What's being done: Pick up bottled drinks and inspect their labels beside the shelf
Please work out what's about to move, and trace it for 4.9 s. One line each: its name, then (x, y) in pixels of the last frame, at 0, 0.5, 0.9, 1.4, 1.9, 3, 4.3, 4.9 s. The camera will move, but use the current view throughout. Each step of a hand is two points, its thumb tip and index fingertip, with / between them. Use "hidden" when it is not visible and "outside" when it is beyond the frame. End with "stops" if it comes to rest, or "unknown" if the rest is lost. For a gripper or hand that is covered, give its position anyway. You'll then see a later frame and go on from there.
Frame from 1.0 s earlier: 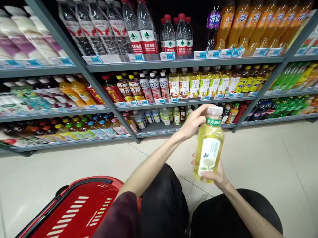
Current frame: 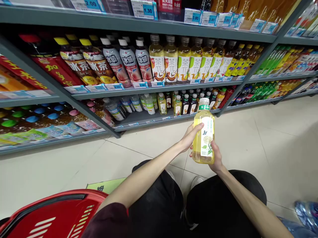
yellow tea bottle with white label: (204, 133) (204, 133) (204, 133) (200, 133) (200, 134) (205, 136) (202, 148) (206, 151)
right hand: (211, 139)/(195, 138) (211, 139)/(195, 139) (210, 139)/(195, 140) (197, 145)/(200, 141) (196, 146)/(200, 139) (214, 138)/(195, 139) (210, 147)/(192, 145) (216, 140)/(188, 147)

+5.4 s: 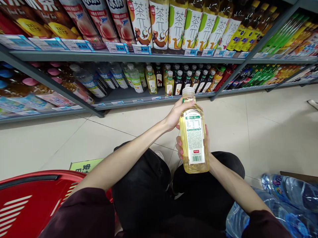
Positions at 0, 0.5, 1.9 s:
yellow tea bottle with white label: (193, 134) (193, 133) (175, 134)
left hand: (197, 101)/(195, 104) (197, 101)/(194, 103) (171, 105)/(172, 98)
right hand: (206, 123)/(175, 129) (205, 123)/(176, 130) (178, 142)/(174, 127)

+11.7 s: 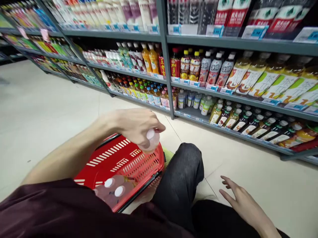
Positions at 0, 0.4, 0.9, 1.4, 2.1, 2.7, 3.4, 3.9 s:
clear electrolyte bottle with green and white label: hidden (238, 161) (259, 158) (243, 125) (235, 132) stops
right hand: (221, 187)/(220, 176) (213, 189)/(219, 154) (241, 173)/(234, 164) (240, 141)/(237, 137) (225, 147)/(231, 139) stops

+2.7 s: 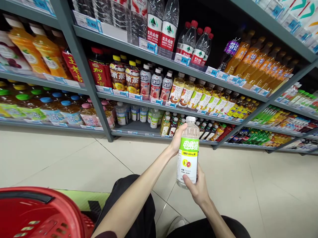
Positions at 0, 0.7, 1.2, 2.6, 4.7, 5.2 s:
clear electrolyte bottle with green and white label: (188, 153) (188, 153) (188, 154) (187, 163) hidden hidden
right hand: (183, 174)/(186, 161) (180, 176)/(186, 163) (181, 176)/(186, 163) (201, 179)/(176, 177) unknown

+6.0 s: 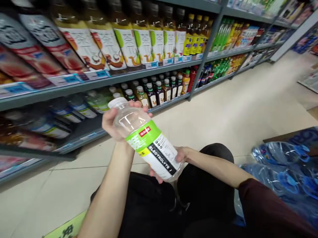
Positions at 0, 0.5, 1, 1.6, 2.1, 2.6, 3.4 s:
clear electrolyte bottle with green and white label: (148, 141) (148, 126) (148, 126) (145, 148) (136, 153) (156, 164) (82, 122)
left hand: (114, 102)/(128, 104) (138, 98)/(144, 100) (139, 103)/(141, 104) (115, 128)/(136, 118) (99, 129)/(122, 124) (126, 115)/(128, 120) (64, 89)/(48, 95)

